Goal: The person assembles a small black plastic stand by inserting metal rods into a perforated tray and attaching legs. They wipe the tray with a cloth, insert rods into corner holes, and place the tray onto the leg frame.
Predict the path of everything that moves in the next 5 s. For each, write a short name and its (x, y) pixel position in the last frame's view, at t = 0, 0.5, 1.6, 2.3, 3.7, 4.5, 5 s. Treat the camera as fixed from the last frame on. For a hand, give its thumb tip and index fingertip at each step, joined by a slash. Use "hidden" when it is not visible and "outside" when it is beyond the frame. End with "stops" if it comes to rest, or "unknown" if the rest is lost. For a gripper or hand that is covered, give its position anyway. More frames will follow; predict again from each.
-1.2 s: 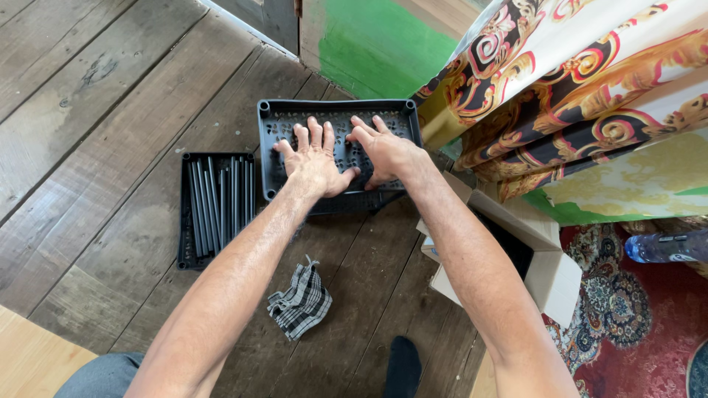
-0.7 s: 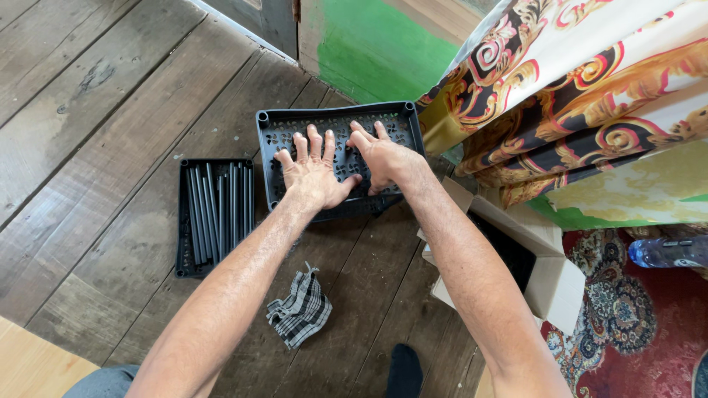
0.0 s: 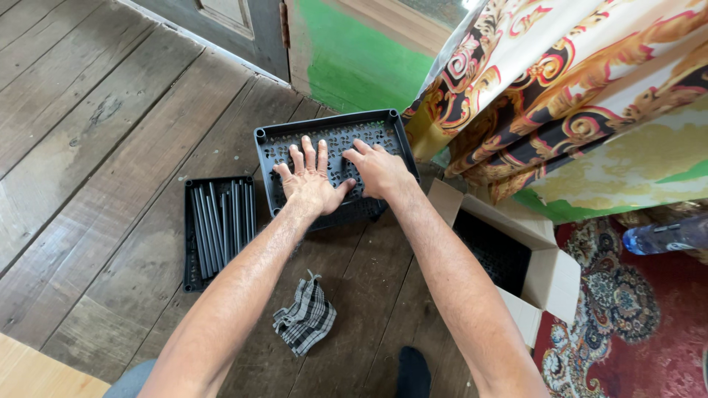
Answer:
black and white checkered cloth: (305, 316) (305, 316) (305, 316) (300, 325) (289, 306) (281, 318) (276, 319)
left hand: (352, 185)/(321, 141) (348, 178)/(321, 143) (295, 316)/(275, 291) (274, 336)/(263, 318) (279, 313)/(274, 292) (261, 323)/(265, 318) (229, 312)/(246, 287)
right hand: (368, 197)/(346, 153) (402, 229)/(388, 184) (380, 328)/(344, 288) (321, 328)/(313, 299) (298, 308)/(296, 292) (300, 306)/(294, 300) (294, 304)/(304, 315)

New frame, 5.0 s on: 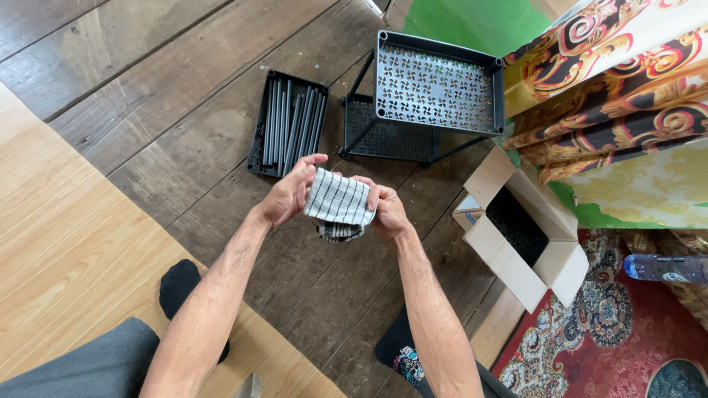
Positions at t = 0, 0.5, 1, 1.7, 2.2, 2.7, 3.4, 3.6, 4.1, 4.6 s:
black and white checkered cloth: (338, 203) (335, 193) (330, 190) (325, 166) (312, 149) (305, 97) (285, 68) (271, 40) outside (255, 65)
black metal rod: hidden hidden hidden hidden (281, 98) (315, 62) (334, 24) (302, 10) (260, 40) (208, 125)
left hand: (314, 173)/(325, 163) (331, 211)/(332, 189) (302, 170)/(296, 171) (288, 154)/(275, 148) (270, 121)/(260, 123) (290, 92)/(285, 91) (283, 103)/(276, 86) (263, 103)/(251, 77) (206, 98)/(189, 86) (131, 154)/(99, 145)
right hand: (360, 195)/(370, 205) (370, 179)/(354, 173) (339, 187)/(339, 183) (339, 169)/(338, 160) (329, 147)/(326, 145) (359, 75)/(312, 79) (298, 32)/(285, 44) outside outside (277, 49)/outside

